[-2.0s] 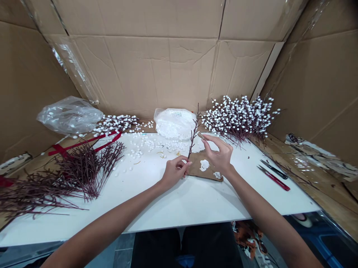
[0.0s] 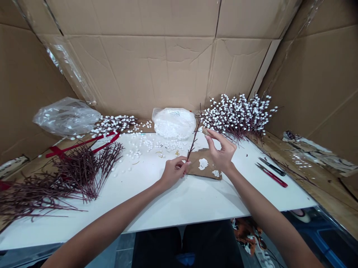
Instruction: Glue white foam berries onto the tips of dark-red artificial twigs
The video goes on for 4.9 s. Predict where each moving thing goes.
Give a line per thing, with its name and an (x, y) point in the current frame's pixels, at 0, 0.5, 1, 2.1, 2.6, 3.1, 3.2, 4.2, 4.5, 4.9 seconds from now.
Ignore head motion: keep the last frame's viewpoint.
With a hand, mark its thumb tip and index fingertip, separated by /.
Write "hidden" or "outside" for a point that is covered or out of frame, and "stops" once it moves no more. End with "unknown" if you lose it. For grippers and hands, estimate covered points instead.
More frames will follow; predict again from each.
small glue applicator stick: (205, 131) (209, 128) (203, 130) (210, 126) (209, 127) (215, 123) (216, 123) (216, 123) (216, 121) (213, 124)
right hand: (208, 138)/(206, 131) (211, 134)/(210, 129) (209, 135)/(206, 132) (215, 133)/(212, 127) (213, 133)/(211, 127) (217, 130)/(217, 124) (218, 129)/(218, 124) (218, 127)/(217, 123) (218, 129)/(218, 122) (216, 130)/(215, 124)

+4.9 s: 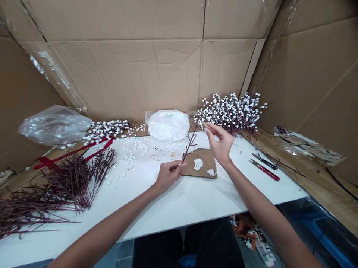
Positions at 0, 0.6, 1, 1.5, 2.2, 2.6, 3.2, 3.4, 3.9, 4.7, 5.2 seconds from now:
dark-red branched twig: (191, 139) (192, 142) (193, 142) (193, 142) (195, 143) (194, 142) (195, 140) (195, 140) (195, 140) (185, 135) (185, 133)
small glue applicator stick: (204, 124) (214, 120) (212, 119) (216, 118) (211, 119) (219, 116) (212, 119) (210, 120) (217, 117) (208, 141) (213, 169)
left hand: (184, 165)/(186, 167) (185, 165)/(187, 166) (185, 166)/(187, 167) (185, 166)/(186, 165) (186, 167)/(187, 166) (185, 166)/(187, 165) (185, 166)/(186, 167) (185, 166)/(186, 167) (184, 166)/(186, 167) (184, 159)/(183, 158) (185, 159)/(184, 158)
right hand: (207, 130)/(206, 124) (215, 126)/(216, 120) (214, 125)/(215, 120) (218, 125)/(218, 118) (215, 126)/(213, 120) (221, 124)/(222, 117) (215, 126)/(214, 119) (215, 126)/(213, 120) (219, 124)/(219, 118) (211, 140)/(209, 138) (216, 169)/(215, 169)

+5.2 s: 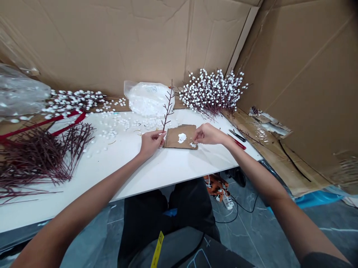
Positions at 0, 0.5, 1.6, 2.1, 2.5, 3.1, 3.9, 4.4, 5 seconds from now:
dark-red branched twig: (168, 109) (165, 108) (124, 10) outside (186, 6) (189, 1) outside outside outside
small glue applicator stick: (194, 141) (195, 132) hidden (193, 143) stops
left hand: (167, 134)/(167, 134) (165, 133)/(166, 134) (152, 98)/(161, 104) (118, 128)/(121, 126) (104, 154)/(108, 153) (108, 135)/(108, 136) (153, 48)/(156, 49) (158, 48)/(158, 48) (159, 48)/(159, 48)
right hand: (196, 142)/(195, 143) (193, 135)/(193, 132) (134, 69)/(136, 80) (165, 51)/(166, 60) (187, 43)/(187, 51) (188, 36)/(188, 44) (170, 35)/(172, 51) (168, 47)/(170, 57) (171, 53)/(169, 55)

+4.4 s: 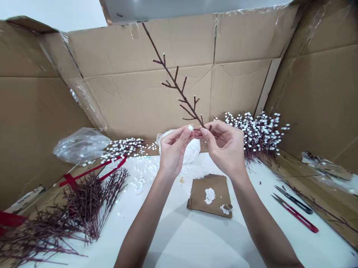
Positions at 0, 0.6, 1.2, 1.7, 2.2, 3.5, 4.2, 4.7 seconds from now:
dark-red branched twig: (183, 95) (181, 93) (180, 96) (179, 95) (179, 94) (180, 93) (236, 74) (243, 87)
white foam berry: (191, 128) (191, 129) (193, 129) (193, 129) (193, 130) (196, 134) (214, 111) (242, 110)
left hand: (191, 130)/(191, 127) (192, 131)/(192, 129) (195, 132)/(195, 131) (194, 132)/(195, 132) (195, 133)/(196, 133) (198, 135)/(198, 136) (189, 130)/(192, 133) (228, 168)/(234, 168)
right hand: (200, 130)/(201, 136) (202, 132)/(200, 135) (202, 134)/(197, 135) (203, 134)/(198, 134) (203, 133)/(197, 134) (203, 133)/(198, 134) (217, 117)/(213, 120) (234, 117)/(232, 126)

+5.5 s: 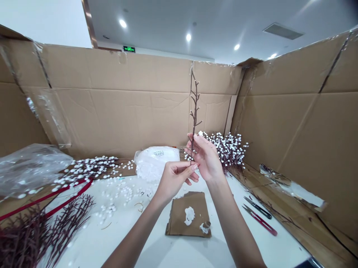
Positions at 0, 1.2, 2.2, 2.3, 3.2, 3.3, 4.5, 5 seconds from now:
dark-red branched twig: (195, 119) (173, 125) (161, 128) (164, 126) (167, 125) (167, 126) (186, 117) (182, 125)
white foam berry: (201, 134) (191, 148) (186, 151) (187, 150) (192, 149) (192, 149) (198, 139) (180, 135)
white foam berry: hidden hidden (148, 155) (161, 147) (176, 146) (176, 147) (187, 136) (180, 129)
left hand: (199, 165)/(200, 173) (137, 187)/(137, 186) (148, 159)/(142, 153) (160, 149)/(155, 145) (176, 147)/(169, 144) (176, 147)/(170, 145) (186, 163)/(181, 155) (194, 163)/(193, 163)
right hand: (195, 136)/(192, 137) (181, 149)/(179, 149) (174, 153)/(172, 155) (176, 152)/(173, 153) (183, 151)/(179, 149) (183, 151)/(179, 149) (190, 141)/(188, 140) (187, 144)/(188, 137)

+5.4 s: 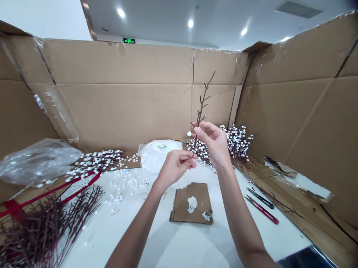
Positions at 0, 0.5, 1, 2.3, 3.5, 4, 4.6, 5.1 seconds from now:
dark-red branched twig: (200, 118) (207, 118) (184, 131) (187, 122) (197, 121) (184, 122) (200, 126) (201, 122)
white foam berry: (189, 134) (194, 139) (182, 154) hidden (184, 141) (185, 130) (194, 139) (196, 138)
white foam berry: hidden hidden hidden (176, 139) (185, 130) (188, 125) (207, 136) (208, 135)
left hand: (198, 159)/(198, 162) (172, 171)/(174, 169) (137, 197)/(136, 196) (175, 139)/(175, 138) (189, 157)/(182, 138) (194, 156)/(196, 158) (202, 165)/(205, 167) (169, 181)/(169, 181)
right hand: (196, 130)/(196, 126) (198, 132)/(200, 137) (181, 146)/(186, 151) (180, 143)/(190, 149) (186, 135)/(189, 141) (189, 134)/(191, 132) (194, 130)/(195, 135) (195, 129)/(196, 132)

